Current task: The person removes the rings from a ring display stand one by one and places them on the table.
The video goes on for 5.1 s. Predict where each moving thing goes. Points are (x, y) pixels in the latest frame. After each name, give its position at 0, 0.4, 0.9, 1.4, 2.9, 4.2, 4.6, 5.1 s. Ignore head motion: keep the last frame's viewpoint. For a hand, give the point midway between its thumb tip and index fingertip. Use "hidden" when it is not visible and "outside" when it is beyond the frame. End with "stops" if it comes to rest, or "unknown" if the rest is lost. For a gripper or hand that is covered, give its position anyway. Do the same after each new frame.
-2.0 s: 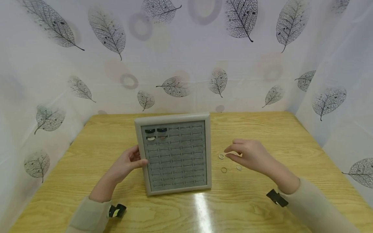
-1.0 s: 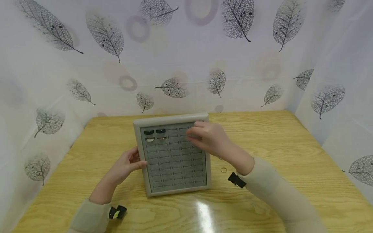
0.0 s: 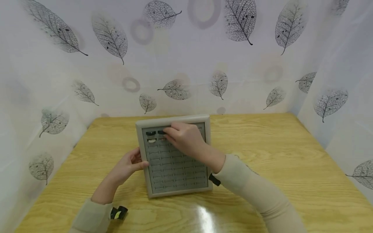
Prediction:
black ring: (162, 133) (163, 133) (163, 134) (166, 134) (223, 162) (228, 179) stops
right hand: (163, 133) (163, 135) (164, 135) (168, 137) (226, 166) (230, 182) (231, 184) (232, 186)

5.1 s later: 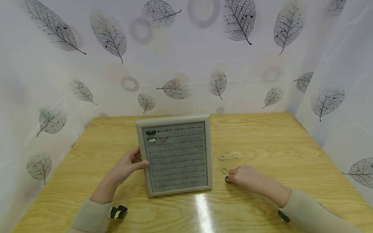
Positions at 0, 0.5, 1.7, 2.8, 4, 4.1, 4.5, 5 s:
right hand: (231, 184) (231, 185) (217, 167) (197, 149) (163, 139) stops

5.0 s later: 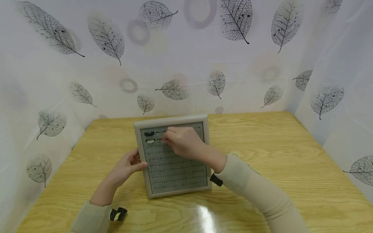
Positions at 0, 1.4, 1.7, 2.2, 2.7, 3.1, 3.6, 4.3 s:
thin gold ring: (163, 140) (223, 154) (233, 158) (238, 167) (239, 177) stops
right hand: (162, 141) (225, 156) (236, 161) (240, 170) (240, 180) (240, 181) (240, 181) (238, 177)

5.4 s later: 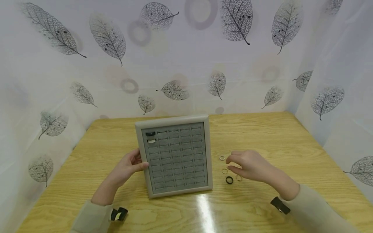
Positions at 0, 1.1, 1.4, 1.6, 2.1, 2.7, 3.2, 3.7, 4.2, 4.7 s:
black ring: (151, 134) (151, 134) (151, 134) (151, 134) (151, 134) (151, 134) (151, 134) (150, 134) (150, 135) (158, 138)
right hand: (227, 167) (201, 157) (197, 154) (192, 153) (180, 148) (161, 140) (152, 134) (153, 135) (152, 137) (161, 139)

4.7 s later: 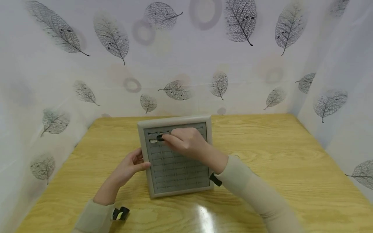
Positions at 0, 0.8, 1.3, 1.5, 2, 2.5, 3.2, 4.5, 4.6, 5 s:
black ring: (160, 138) (215, 150) (230, 163) (230, 172) (231, 187) (231, 191) stops
right hand: (163, 139) (218, 153) (232, 166) (232, 175) (234, 189) (234, 195) (231, 190) (185, 158) (182, 156) (164, 146)

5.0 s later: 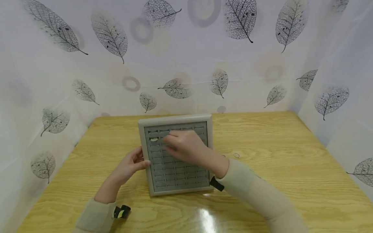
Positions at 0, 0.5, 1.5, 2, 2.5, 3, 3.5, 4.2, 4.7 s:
wide silver ring: (154, 140) (153, 139) (153, 140) (174, 145) (217, 155) (235, 172) (241, 183) (244, 186) (244, 187)
left hand: (151, 154) (150, 153) (151, 154) (150, 154) (151, 154) (150, 154) (151, 152) (157, 147) (157, 148)
right hand: (163, 145) (152, 139) (154, 141) (175, 147) (216, 158) (234, 175) (243, 187) (250, 192) (246, 189)

